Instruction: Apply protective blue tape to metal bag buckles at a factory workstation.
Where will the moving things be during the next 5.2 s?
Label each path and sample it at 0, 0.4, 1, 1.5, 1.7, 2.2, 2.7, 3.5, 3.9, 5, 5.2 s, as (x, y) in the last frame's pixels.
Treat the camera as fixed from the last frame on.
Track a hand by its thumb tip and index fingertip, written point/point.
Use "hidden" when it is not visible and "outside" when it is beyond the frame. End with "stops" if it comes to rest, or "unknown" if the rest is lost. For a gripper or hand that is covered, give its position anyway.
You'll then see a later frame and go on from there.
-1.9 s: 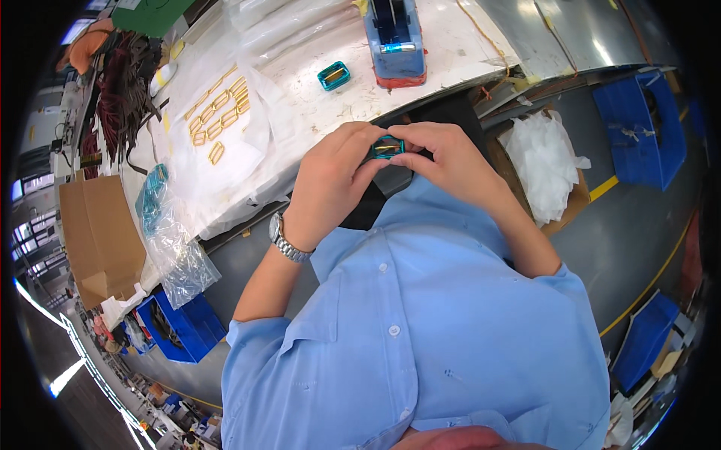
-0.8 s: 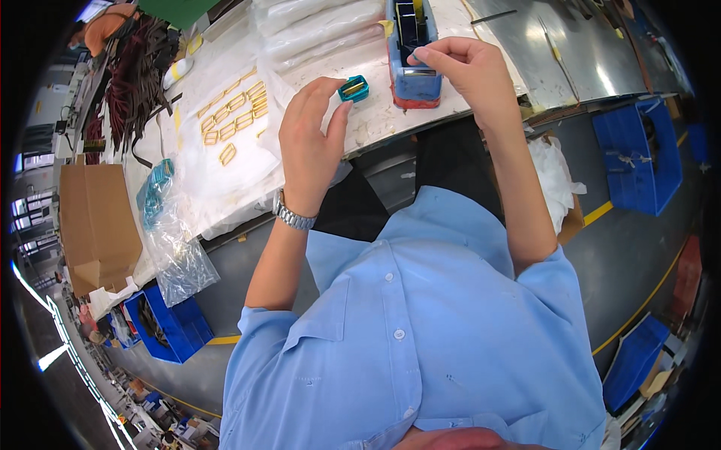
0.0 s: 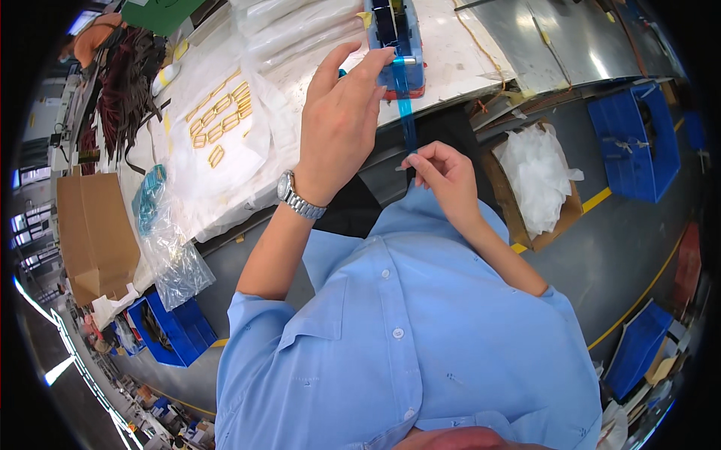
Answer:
gold metal buckle: (216, 156) (248, 158) (313, 165) (380, 175) (396, 170) (399, 166) (401, 162) (406, 163) (410, 158) (405, 146) (403, 143)
left hand: (372, 87)/(391, 53) (241, 110)/(231, 94) (208, 157)/(205, 155) (366, 175)/(375, 171) (384, 168)/(390, 166) (391, 161)/(394, 166) (395, 159)/(396, 161) (385, 156)/(393, 151) (392, 152)/(404, 150) (393, 146)/(399, 152) (391, 144)/(398, 147)
right hand: (411, 158)/(409, 163) (416, 173)/(422, 179) (411, 171)/(409, 175) (410, 178)/(405, 175) (411, 181)/(404, 176) (410, 183)/(398, 167) (403, 183)/(395, 168) (410, 181)/(395, 167) (420, 170)/(399, 169) (407, 159)/(409, 112) (405, 156)/(399, 111)

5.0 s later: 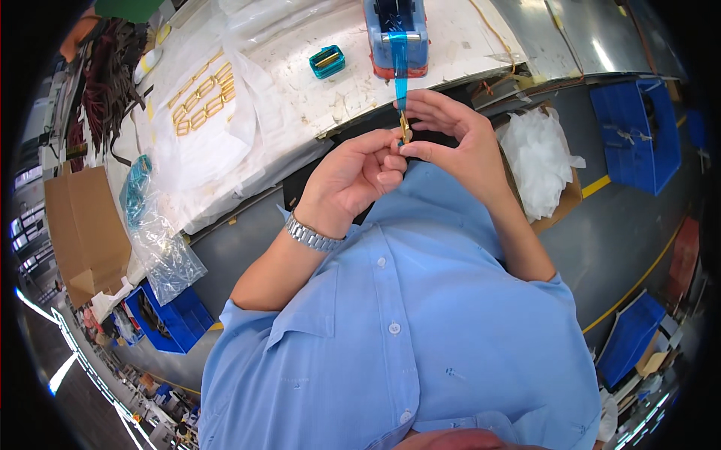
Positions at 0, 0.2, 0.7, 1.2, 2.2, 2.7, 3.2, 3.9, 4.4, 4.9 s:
gold metal buckle: (404, 130) (402, 127) (401, 122) (403, 108) (391, 85) (391, 76) (394, 70) (389, 102) (385, 125) (378, 131)
strip of blue tape: (400, 79) (399, 77) (399, 76) (399, 72) (392, 54) (390, 53) (395, 51) (396, 51) hidden hidden
left hand: (391, 129)/(398, 135) (389, 127)/(397, 130) (387, 128)/(393, 123) (392, 128)/(394, 116) (387, 77)/(375, 96) (368, 91)/(365, 81) (392, 89)/(394, 80) (391, 81)/(395, 74) (378, 138)/(382, 126) (367, 142)/(377, 129)
right hand: (407, 145)/(410, 93) (404, 141)/(399, 92) (401, 136)/(394, 103) (406, 119)/(395, 104) (389, 107)/(386, 70) (389, 91)/(378, 75) (396, 76)/(382, 73) (397, 74)/(386, 72) (398, 137)/(383, 107) (398, 129)/(388, 118)

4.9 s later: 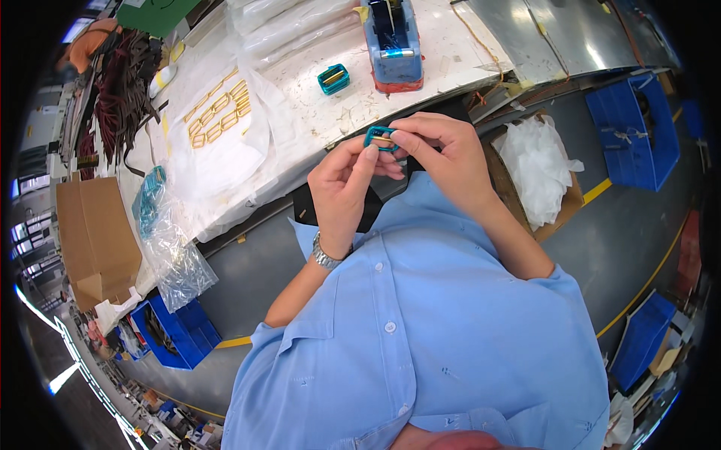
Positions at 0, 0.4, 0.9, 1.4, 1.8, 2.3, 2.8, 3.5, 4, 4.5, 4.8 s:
gold metal buckle: (382, 139) (374, 133) (331, 75) stops
gold metal buckle: hidden hidden hidden hidden hidden hidden hidden hidden hidden (319, 131) (394, 141)
strip of blue tape: hidden hidden hidden hidden hidden (402, 42) (407, 94) (417, 95) (403, 100) stops
left hand: (372, 149)/(381, 138) (371, 150)/(375, 119) (338, 85)/(327, 62) (333, 82)/(321, 53) (302, 95)/(287, 72) (230, 116)/(229, 108) (380, 42)/outside (239, 136)/(239, 126) (241, 139)/(240, 134) (300, 132)/(307, 128) (384, 138)/(388, 137)
right hand: (399, 137)/(391, 128) (389, 132)/(380, 132) (612, 405)/outside (632, 381)/outside (472, 17)/(451, 25) (404, 35)/(409, 39) (415, 137)/(417, 143) (424, 145)/(430, 149) (411, 156)/(416, 159) stops

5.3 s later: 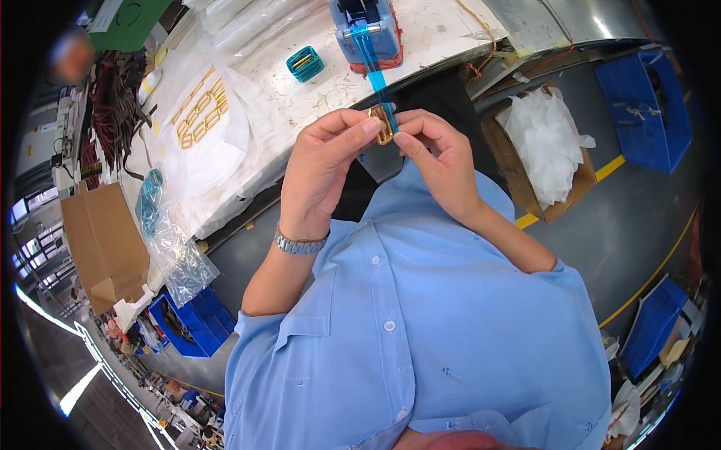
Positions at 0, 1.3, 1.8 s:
left hand: (370, 120)/(376, 122) (382, 126)/(384, 125) (391, 123)/(391, 130)
right hand: (397, 139)/(396, 141) (388, 148)/(385, 117) (390, 143)/(384, 105)

